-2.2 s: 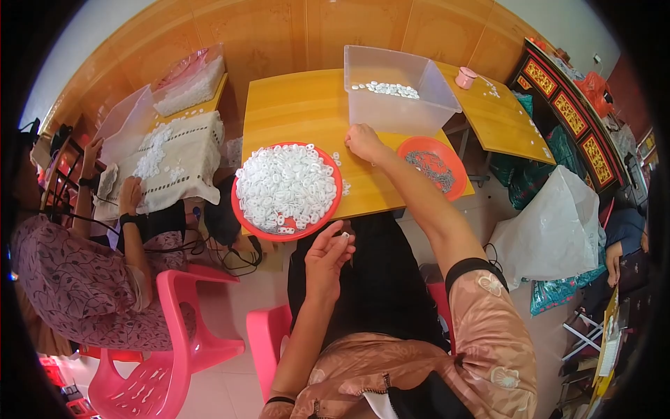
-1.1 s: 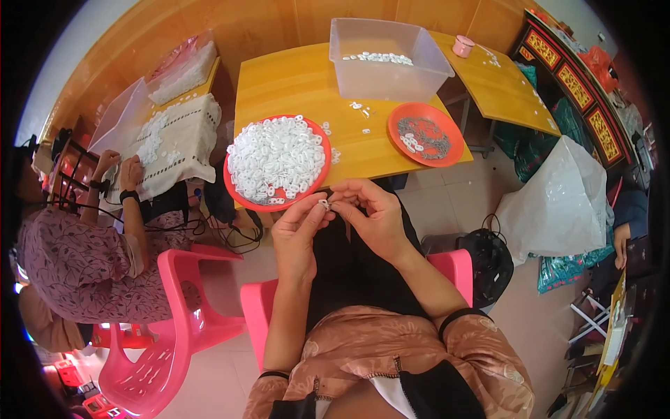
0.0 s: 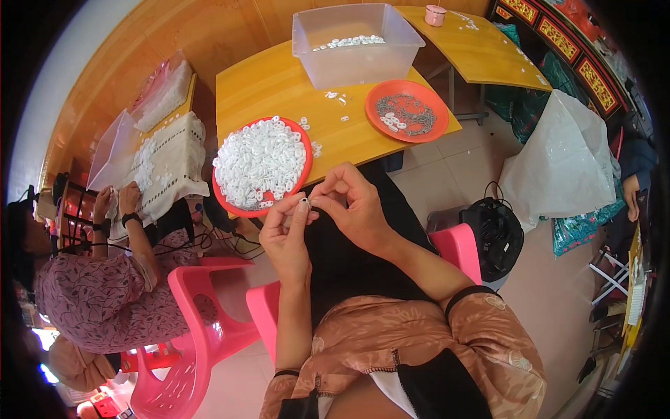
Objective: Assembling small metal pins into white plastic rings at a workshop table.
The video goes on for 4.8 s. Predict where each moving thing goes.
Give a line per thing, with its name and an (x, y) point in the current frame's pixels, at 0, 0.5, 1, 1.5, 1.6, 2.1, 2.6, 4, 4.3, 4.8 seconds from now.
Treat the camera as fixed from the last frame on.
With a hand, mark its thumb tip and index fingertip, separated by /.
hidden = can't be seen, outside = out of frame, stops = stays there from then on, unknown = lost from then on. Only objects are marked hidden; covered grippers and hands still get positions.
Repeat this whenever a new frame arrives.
small white plastic ring: (307, 202) (314, 200) (321, 199) (272, 204) (262, 205) (219, 210) (260, 200) (286, 212) (286, 220) (281, 211)
white plastic ring cover: hidden hidden hidden hidden hidden hidden (270, 190) (284, 207) (286, 218) (282, 210)
left hand: (305, 205)/(303, 194) (319, 205)/(317, 196) (318, 200)/(317, 194) (246, 203)/(244, 197) (227, 209)/(225, 202) (216, 212)/(214, 205) (258, 202)/(257, 195) (287, 214)/(281, 203) (290, 225)/(290, 199) (285, 213)/(285, 195)
right hand: (320, 200)/(328, 188) (330, 197)/(328, 186) (329, 195)/(328, 196) (287, 185)/(285, 180) (276, 189)/(271, 185) (266, 192)/(268, 188) (274, 184)/(273, 191) (295, 204)/(292, 207) (295, 212)/(294, 216) (292, 206)/(290, 214)

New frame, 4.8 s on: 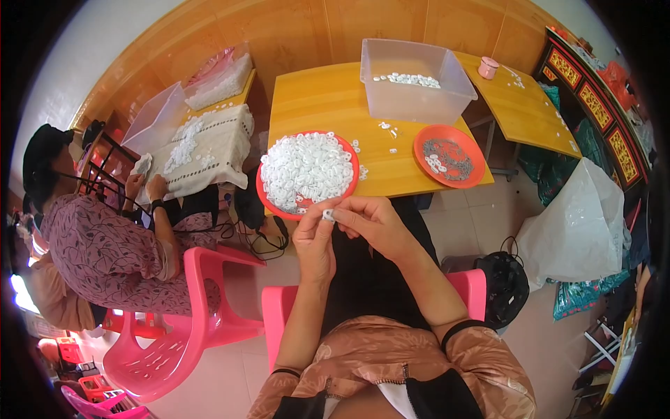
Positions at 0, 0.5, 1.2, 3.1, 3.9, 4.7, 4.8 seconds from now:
small white plastic ring: hidden hidden hidden hidden (364, 169) (351, 209) (346, 207)
left hand: (331, 218)/(333, 202) (334, 214)/(342, 202) (321, 216)/(340, 199) (294, 211)/(305, 201) (298, 210)/(309, 203) (356, 214)/(353, 202) (350, 213)/(347, 200)
right hand: (340, 214)/(336, 220) (339, 225)/(342, 220) (333, 226)/(341, 214) (388, 131)/(389, 135) (370, 170)/(372, 168) (357, 207)/(360, 208) (353, 207)/(353, 208)

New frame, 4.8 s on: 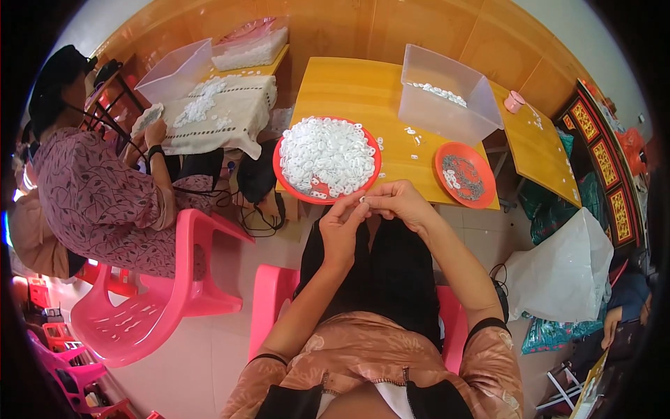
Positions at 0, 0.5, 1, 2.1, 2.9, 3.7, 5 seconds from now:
small white plastic ring: (363, 199) (323, 187) (280, 174) (360, 203) (367, 205) (274, 174) (334, 190)
left hand: (367, 205)/(365, 192) (296, 181)/(295, 172) (280, 178)/(281, 168) (356, 205)/(359, 192) (366, 211)/(369, 196) (272, 176)/(272, 165) (333, 193)/(334, 181)
right hand: (370, 200)/(368, 202) (339, 183)/(340, 185) (329, 184)/(335, 185) (374, 208)/(373, 195) (382, 208)/(393, 206) (321, 181)/(322, 180) (351, 209)/(349, 210)

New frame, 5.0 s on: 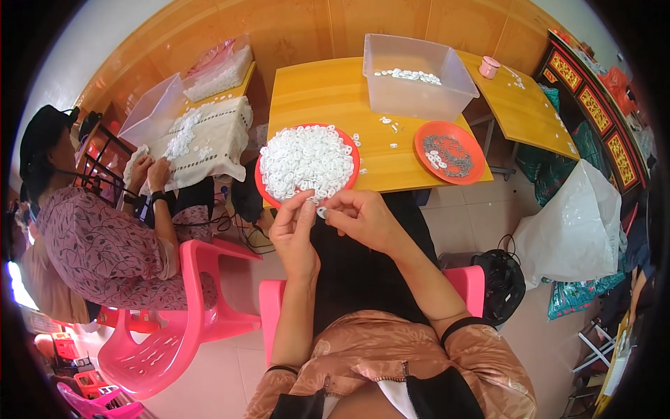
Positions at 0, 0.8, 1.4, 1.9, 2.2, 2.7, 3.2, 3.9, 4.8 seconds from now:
small white plastic ring: (312, 201) (324, 201) (325, 200) (329, 203) (330, 213) (328, 207) (328, 204) (334, 211) (338, 210)
white plastic ring cover: (321, 212) (333, 191) (333, 194) (333, 195) (332, 210) (328, 206) (329, 203) (334, 210) (338, 209)
left hand: (311, 204)/(310, 192) (323, 204)/(322, 193) (322, 204)/(321, 194) (328, 206)/(327, 193) (333, 216)/(343, 197) (330, 209)/(336, 192) (320, 205)/(336, 193) (325, 210)/(341, 194) (328, 210)/(345, 199)
right hand: (333, 216)/(332, 216) (347, 193)/(339, 182) (344, 197)/(336, 187) (348, 201)/(343, 187) (348, 209)/(360, 197) (338, 208)/(337, 216) (338, 215)/(336, 206) (338, 220)/(348, 205) (338, 218)/(347, 204)

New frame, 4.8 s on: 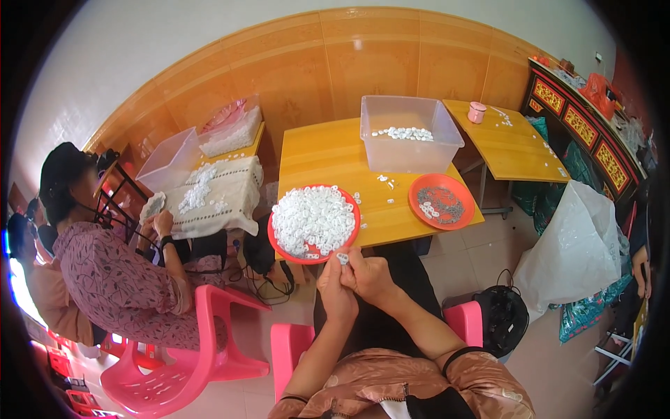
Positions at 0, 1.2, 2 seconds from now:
white plastic ring cover: (342, 258) (345, 250) (360, 237)
left hand: (334, 259)/(349, 249) (346, 256)/(346, 254) (349, 259)/(351, 259)
right hand: (343, 266)/(351, 253) (355, 250)/(350, 249) (371, 234)/(365, 241)

